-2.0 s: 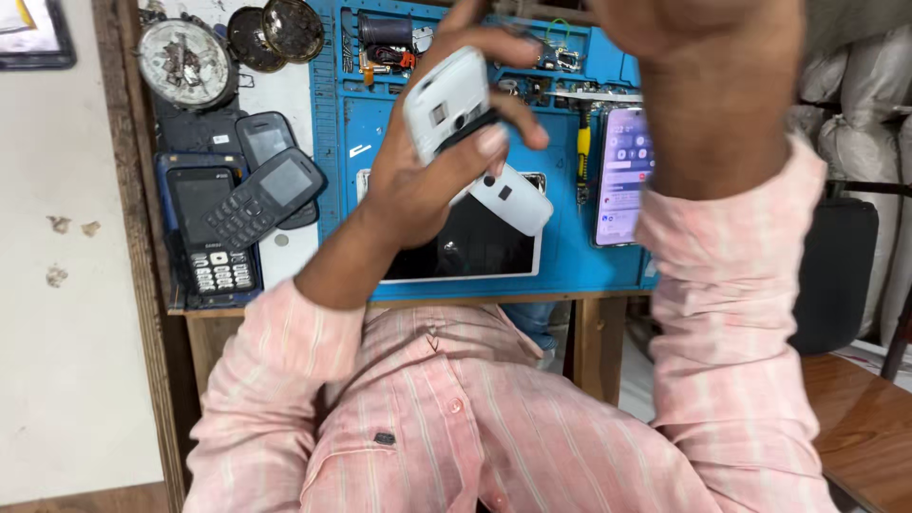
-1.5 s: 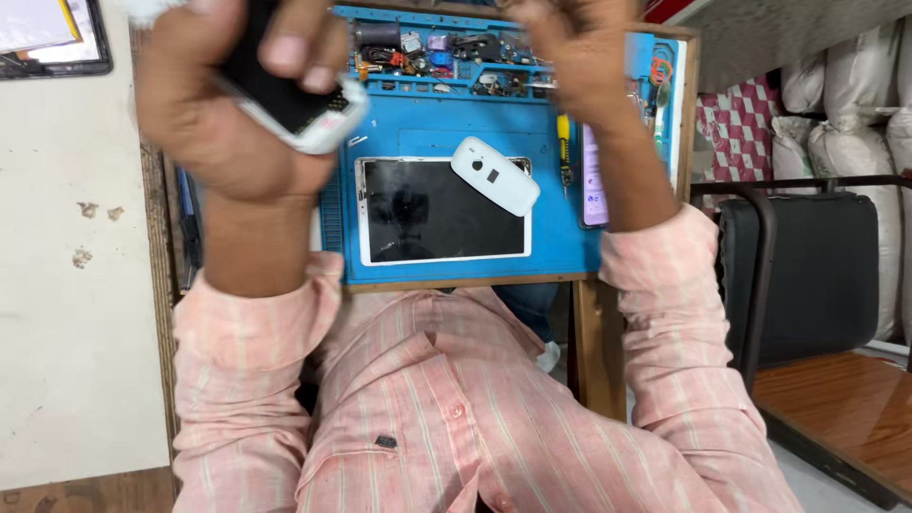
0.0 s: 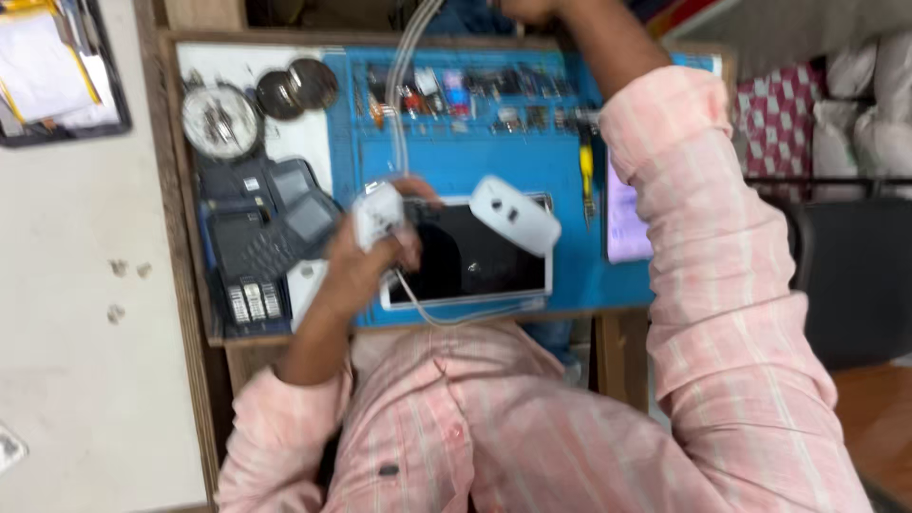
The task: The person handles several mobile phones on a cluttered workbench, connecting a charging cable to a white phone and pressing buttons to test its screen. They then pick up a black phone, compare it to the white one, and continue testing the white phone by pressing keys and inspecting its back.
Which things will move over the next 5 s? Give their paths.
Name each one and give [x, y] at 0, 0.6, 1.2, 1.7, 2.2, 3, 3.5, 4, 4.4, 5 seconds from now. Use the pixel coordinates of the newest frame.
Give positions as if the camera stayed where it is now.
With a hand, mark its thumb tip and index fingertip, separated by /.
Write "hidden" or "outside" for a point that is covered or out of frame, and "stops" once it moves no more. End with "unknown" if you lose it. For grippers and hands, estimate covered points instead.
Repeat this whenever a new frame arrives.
white keypad phone: [382, 225] [446, 237] [429, 222] [415, 212] [409, 202] [410, 206] [406, 212] [484, 158] [433, 182] [299, 136]
white charging cable: [398, 128] [463, 56] stops
white charging cable: hidden hidden hidden hidden hidden hidden outside [567, 8] [437, 75] [454, 87]
left hand: [406, 238]/[417, 187] [453, 259]/[485, 214] [438, 241]/[470, 199] [432, 215]/[460, 193] [426, 201]/[455, 184] [427, 209]/[455, 187] [427, 214]/[449, 180] [525, 178]/[541, 110] [453, 207]/[474, 148] [299, 126]/[277, 63]
right hand: [506, 26]/[494, 0] [455, 22]/[458, 3] [488, 29]/[486, 34] [533, 3]/[524, 8] [592, 10]/[593, 3] outside outside unknown

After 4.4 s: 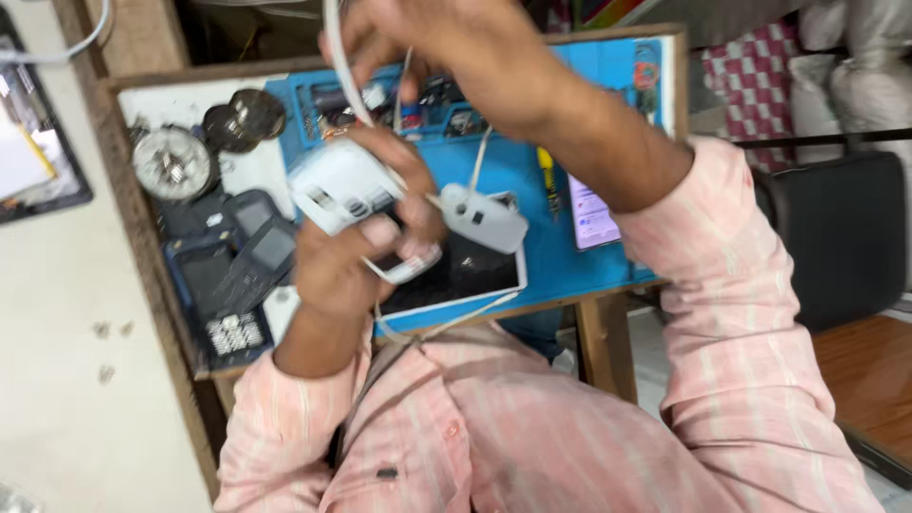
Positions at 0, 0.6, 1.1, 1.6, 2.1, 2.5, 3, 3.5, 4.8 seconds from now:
white keypad phone: [363, 207] [245, 172] [253, 174] [341, 237] [387, 231] [382, 219] [374, 220] [400, 236] [233, 347]
white charging cable: [356, 100] [381, 104] [374, 101] [331, 157] [404, 144] stops
white charging cable: hidden hidden hidden hidden hidden hidden hidden outside [471, 138]
left hand: [385, 229]/[403, 167] [242, 162]/[212, 104] [276, 165]/[246, 98] [364, 259]/[379, 203] [391, 252]/[423, 195] [379, 241]/[414, 178] [380, 242]/[405, 178] [402, 257]/[428, 197] [301, 380]/[316, 270]
right hand: [378, 25]/[341, 48] [636, 50]/[599, 80] [584, 100]/[534, 97] [417, 6]/[395, 7] [388, 14]/[376, 7] [383, 16]/[375, 21] [390, 13]/[400, 12] outside [531, 252]/[507, 235]

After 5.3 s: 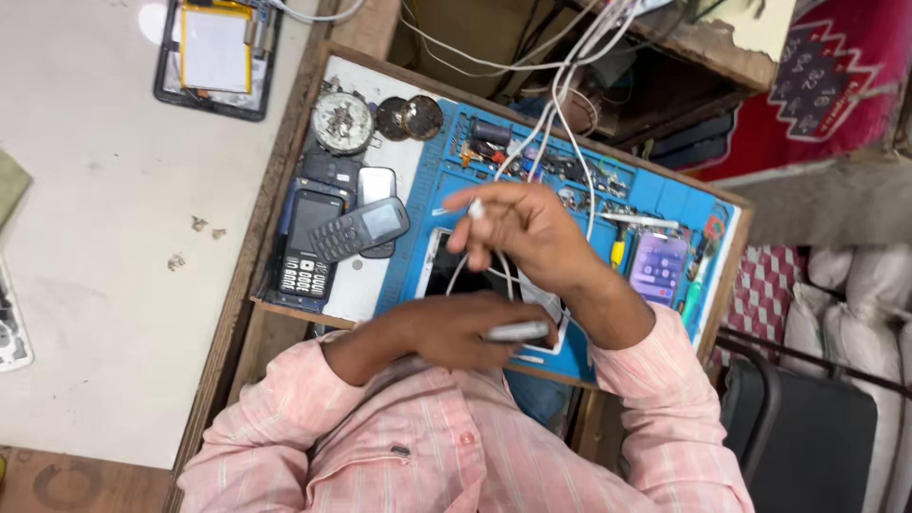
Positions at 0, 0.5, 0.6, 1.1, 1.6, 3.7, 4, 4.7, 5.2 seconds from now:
white keypad phone: [513, 332] [506, 314] [511, 313] [442, 244] [290, 135] [361, 152] [358, 153] [355, 156] [336, 148]
large dark smartphone: hidden hidden hidden hidden hidden outside [186, 11] [180, 13] [190, 30]
white charging cable: [589, 192] [570, 136] [575, 218] [613, 185] [641, 161] [452, 244] [457, 250] [459, 256] [502, 247]
left hand: [508, 362]/[556, 340] [494, 337]/[549, 317] [499, 331]/[554, 308] [454, 242]/[477, 194] [319, 106]/[314, 95] [397, 182]/[397, 141] [398, 185]/[397, 139] [391, 184]/[390, 139] [377, 172]/[377, 137]
right hand: [473, 223]/[446, 204] [545, 169]/[533, 149] [617, 134]/[596, 113] [677, 217]/[664, 205] [540, 151]/[535, 134] [286, 26]/outside [276, 74]/outside [276, 83]/outside [349, 358]/[333, 347]

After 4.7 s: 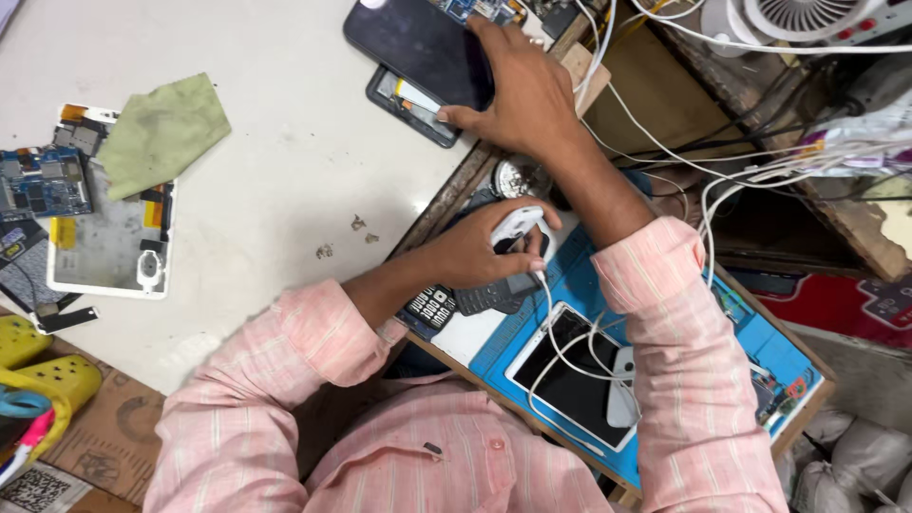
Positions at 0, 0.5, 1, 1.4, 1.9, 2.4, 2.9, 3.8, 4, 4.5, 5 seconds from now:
white keypad phone: [517, 231] [502, 217] [493, 247] [521, 290] [520, 307] [520, 307] [514, 305] [554, 348] [552, 353] stops
large dark smartphone: [419, 50] [433, 73] hidden hidden hidden hidden hidden hidden hidden hidden hidden
white charging cable: [584, 370] [632, 380] [709, 333] [703, 360] [695, 362] [694, 368] [695, 370] [717, 389] stops
left hand: [541, 271]/[558, 229] [532, 254]/[544, 221] [534, 262]/[538, 217] [529, 252]/[564, 252] [515, 252]/[562, 281] [517, 253]/[564, 284] [508, 248]/[551, 279] [549, 368]/[574, 343] [545, 370]/[568, 349] [547, 370]/[563, 353] [543, 364]/[559, 347]
right hand: [461, 132]/[489, 40] [542, 499]/[533, 482] [563, 380]/[586, 333] [573, 317]/[582, 300] [493, 363]/[539, 299] [532, 324]/[553, 307] [502, 337]/[523, 306] [603, 386]/[619, 378] [585, 398]/[607, 389] [587, 397]/[605, 385] [577, 396]/[595, 384]

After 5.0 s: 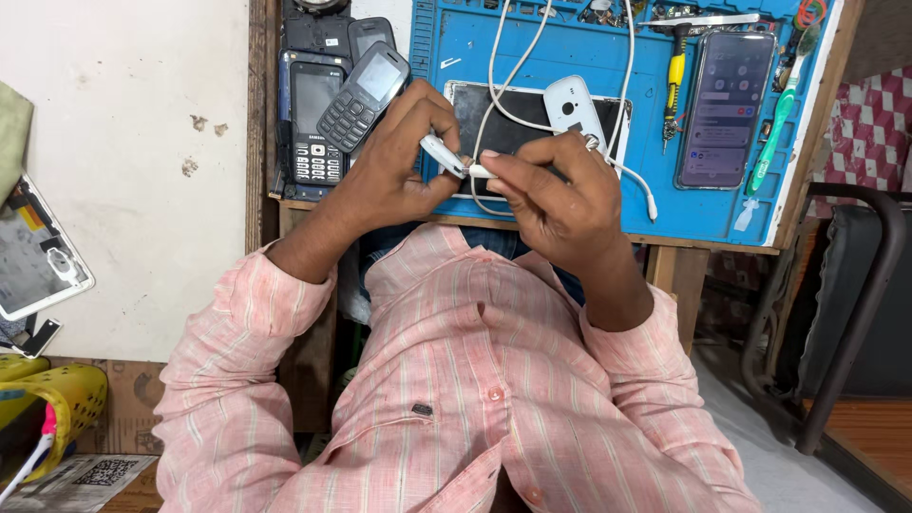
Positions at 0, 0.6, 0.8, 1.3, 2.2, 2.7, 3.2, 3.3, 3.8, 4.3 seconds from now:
white keypad phone: [443, 155] [453, 149] [459, 148] [467, 153] [279, 96] [304, 86] [404, 130] [401, 121] [424, 141] [428, 139]
black keypad phone: [362, 97] [362, 97] [362, 97] [362, 97] [362, 97] [420, 109] [489, 90] [455, 69] [473, 79] [481, 86]
white charging cable: [627, 78] [622, 74] [622, 73] [613, 70] [384, 25] [262, 1] [415, 35] [397, 26] [460, 29] [462, 2]
left hand: [454, 170]/[449, 140] [452, 166]/[454, 135] [451, 164]/[460, 133] [463, 172]/[469, 134] [271, 40]/[266, 36] [353, 82]/[323, 61] [450, 139]/[429, 109] [451, 133]/[422, 108] [475, 139]/[435, 110] [471, 145]/[447, 108]
right hand: [484, 181]/[488, 155] [485, 171]/[505, 153] [489, 172]/[512, 157] [489, 173]/[507, 165] [427, 171]/[429, 123] [416, 144]/[401, 79] [487, 144]/[523, 38] [485, 127]/[503, 44] [494, 111]/[487, 87] [503, 105]/[497, 86]

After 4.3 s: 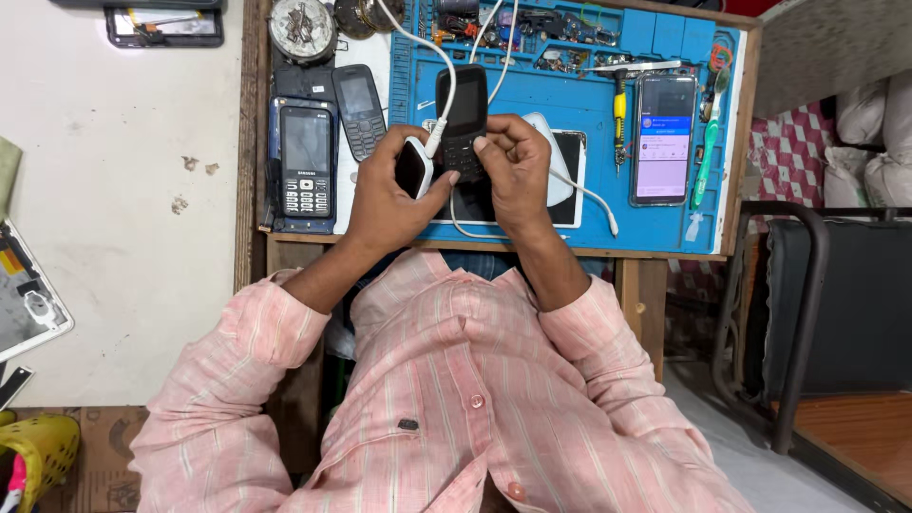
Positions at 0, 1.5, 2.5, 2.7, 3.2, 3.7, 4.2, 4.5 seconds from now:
white keypad phone: [413, 171] [401, 137] [399, 138] [398, 139] [398, 138] [394, 145] [403, 137] [388, 133]
black keypad phone: [462, 123] [473, 118] [473, 117] [472, 119] [474, 117] [471, 118] [446, 123] [423, 128]
white charging cable: [439, 54] [361, 7] outside outside outside outside [391, 1] [384, 28]
left hand: [453, 175]/[429, 143] [432, 147]/[391, 90] [432, 145]/[390, 85] [432, 146]/[390, 86] [431, 144]/[390, 87] [419, 132]/[391, 91] [458, 149]/[400, 93] [435, 130]/[396, 91]
right hand: [478, 139]/[471, 124] [487, 138]/[482, 121] [485, 137]/[478, 117] [486, 138]/[478, 117] [488, 137]/[481, 116] [486, 139]/[481, 116] [457, 157]/[465, 120] [458, 187]/[443, 123]

